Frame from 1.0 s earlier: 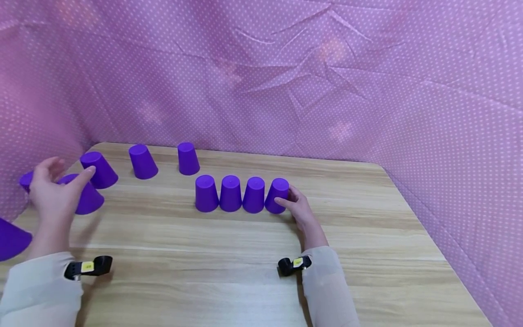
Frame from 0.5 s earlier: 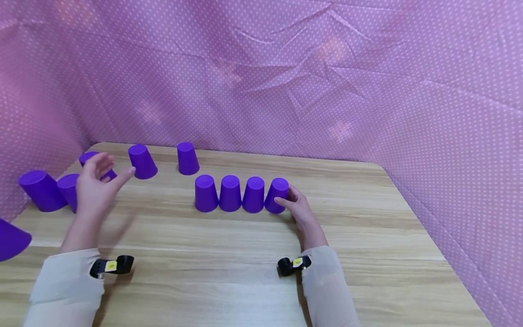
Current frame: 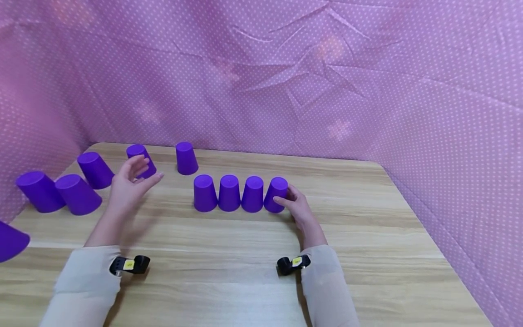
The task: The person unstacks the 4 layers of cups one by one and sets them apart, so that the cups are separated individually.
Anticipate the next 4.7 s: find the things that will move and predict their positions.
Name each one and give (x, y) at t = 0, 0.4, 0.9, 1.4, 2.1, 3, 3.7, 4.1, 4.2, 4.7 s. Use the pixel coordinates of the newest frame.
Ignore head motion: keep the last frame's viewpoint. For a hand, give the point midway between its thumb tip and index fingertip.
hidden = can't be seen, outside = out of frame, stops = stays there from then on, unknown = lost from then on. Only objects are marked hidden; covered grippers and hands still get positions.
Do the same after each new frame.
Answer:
purple plastic cup: (204, 193) (204, 193) (204, 193) (205, 194) (204, 195) (178, 196) (129, 204) (99, 210) (94, 212) (73, 220)
left hand: (150, 164) (171, 171) (192, 180) (201, 182) (200, 184) (171, 185) (117, 195) (85, 203) (80, 205) (60, 213)

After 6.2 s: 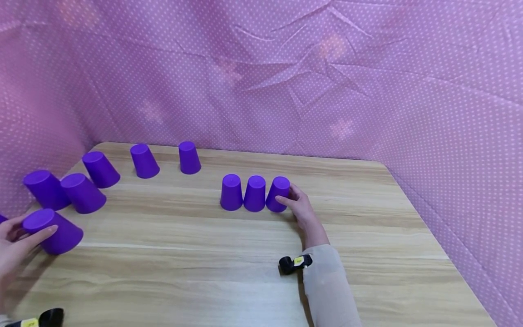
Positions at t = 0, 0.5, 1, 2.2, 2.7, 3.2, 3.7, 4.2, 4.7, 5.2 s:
left hand: (40, 222) (36, 216) (34, 202) (78, 176) (119, 174) (175, 172) (204, 177) (220, 181) (224, 183) (228, 183)

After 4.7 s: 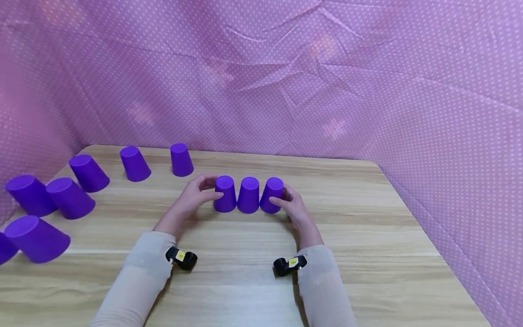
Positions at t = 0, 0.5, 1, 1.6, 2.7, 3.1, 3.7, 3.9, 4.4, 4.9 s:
purple plastic cup: (225, 194) (225, 194) (219, 192) (189, 189) (137, 183) (130, 182) (122, 183) (121, 183) (119, 180) (119, 178)
left hand: (217, 185) (221, 185) (215, 183) (185, 179) (129, 174) (121, 172) (114, 173) stops

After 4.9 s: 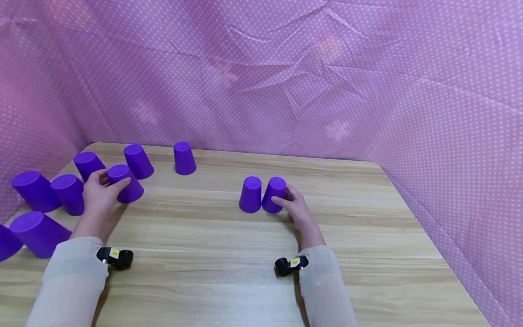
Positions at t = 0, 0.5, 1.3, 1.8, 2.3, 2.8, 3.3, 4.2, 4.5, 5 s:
left hand: (114, 173) (113, 167) (133, 156) (164, 161) (203, 170) (226, 179) (242, 184) (252, 187) (250, 187) (240, 187)

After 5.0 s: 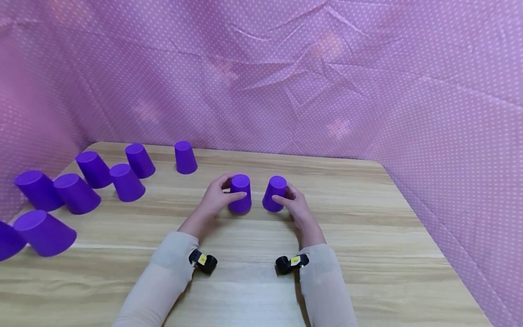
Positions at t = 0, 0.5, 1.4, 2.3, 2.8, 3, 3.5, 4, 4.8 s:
purple plastic cup: (240, 194) (220, 193) (149, 200) (115, 211) (111, 215) stops
left hand: (239, 184) (216, 184) (140, 190) (105, 198) (103, 204) stops

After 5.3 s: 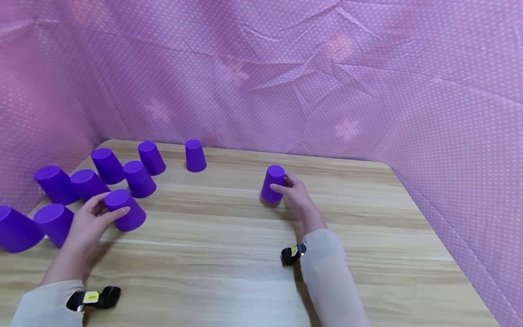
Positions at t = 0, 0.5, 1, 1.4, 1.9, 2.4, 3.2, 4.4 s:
purple plastic cup: (273, 183) (259, 174) (232, 169) (214, 170) (198, 173) (187, 179) (181, 188) (180, 188)
right hand: (271, 177) (256, 168) (228, 163) (210, 164) (193, 168) (182, 174) (176, 181) unknown

